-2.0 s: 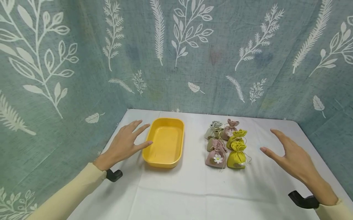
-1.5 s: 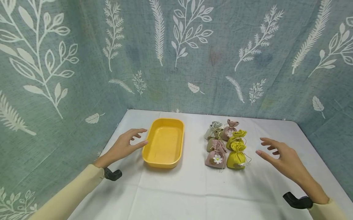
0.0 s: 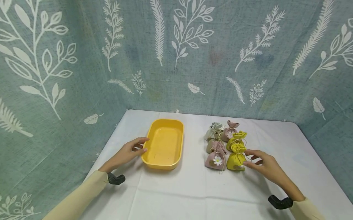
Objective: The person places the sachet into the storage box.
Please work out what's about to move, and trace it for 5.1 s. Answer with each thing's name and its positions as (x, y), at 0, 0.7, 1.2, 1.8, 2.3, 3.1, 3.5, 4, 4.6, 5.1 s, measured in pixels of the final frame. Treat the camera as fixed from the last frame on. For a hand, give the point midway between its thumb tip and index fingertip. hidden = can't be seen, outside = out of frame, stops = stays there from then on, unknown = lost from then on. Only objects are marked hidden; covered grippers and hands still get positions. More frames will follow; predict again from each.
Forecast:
yellow drawstring sachet: (236, 159) (236, 161) (237, 160) (236, 153) (233, 144) (216, 133) (202, 131) (187, 130) (173, 127) (166, 127)
right hand: (236, 155) (232, 159) (233, 158) (232, 151) (229, 142) (213, 130) (198, 128) (182, 128) (169, 125) (162, 127)

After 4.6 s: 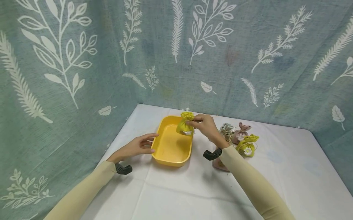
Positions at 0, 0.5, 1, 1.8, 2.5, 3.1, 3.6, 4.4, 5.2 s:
yellow drawstring sachet: (185, 125) (178, 124) (173, 126) stops
pink drawstring sachet: (219, 164) (219, 164) (219, 164) (219, 164) (219, 164) (219, 164) (219, 164) (219, 164) (228, 163)
right hand: (181, 123) (173, 124) (171, 125) (183, 117) (211, 131) (227, 142) (229, 152) (224, 155) (221, 159)

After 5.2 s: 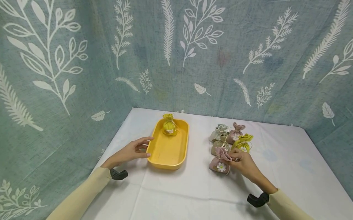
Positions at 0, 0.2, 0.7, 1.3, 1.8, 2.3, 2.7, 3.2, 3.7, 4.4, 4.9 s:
pink drawstring sachet: (220, 163) (219, 161) (216, 156) (208, 147) (201, 140) (196, 134) (191, 128) (182, 125) (181, 126) (181, 130) (181, 131)
right hand: (216, 160) (216, 159) (214, 155) (204, 146) (197, 139) (190, 130) (184, 124) (176, 120) (174, 120) (175, 127) (193, 129)

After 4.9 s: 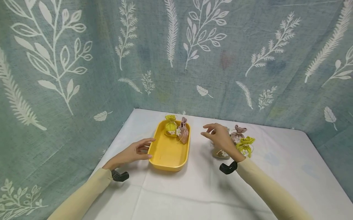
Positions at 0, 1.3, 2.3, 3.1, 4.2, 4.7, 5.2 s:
khaki drawstring sachet: (221, 152) (221, 152) (224, 150) (222, 151) (209, 143) (200, 140) (188, 137)
right hand: (195, 130) (221, 145) (217, 149) (215, 147) (201, 140) (194, 136) (182, 135)

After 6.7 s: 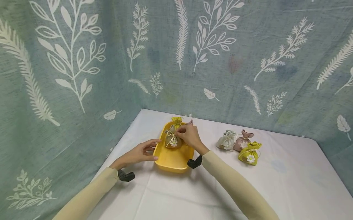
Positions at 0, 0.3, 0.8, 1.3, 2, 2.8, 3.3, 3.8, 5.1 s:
yellow drawstring sachet: (250, 155) (250, 155) (250, 155) (250, 155) (250, 155) (251, 154) (251, 154) (250, 154) (238, 153)
right hand: (168, 133) (173, 133) (199, 134) (221, 142) (242, 151) (248, 150) (246, 149) (245, 150) (232, 151)

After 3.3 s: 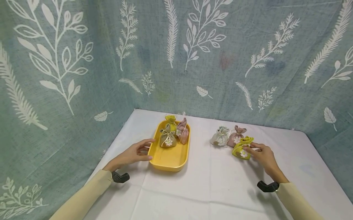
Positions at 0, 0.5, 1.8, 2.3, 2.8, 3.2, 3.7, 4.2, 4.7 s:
yellow drawstring sachet: (242, 150) (242, 150) (230, 148) (223, 147) (212, 142) (203, 140) (197, 138) (186, 136) (182, 139)
right hand: (239, 145) (238, 145) (225, 147) (217, 143) (206, 139) (197, 137) (191, 134) (181, 131) (178, 135)

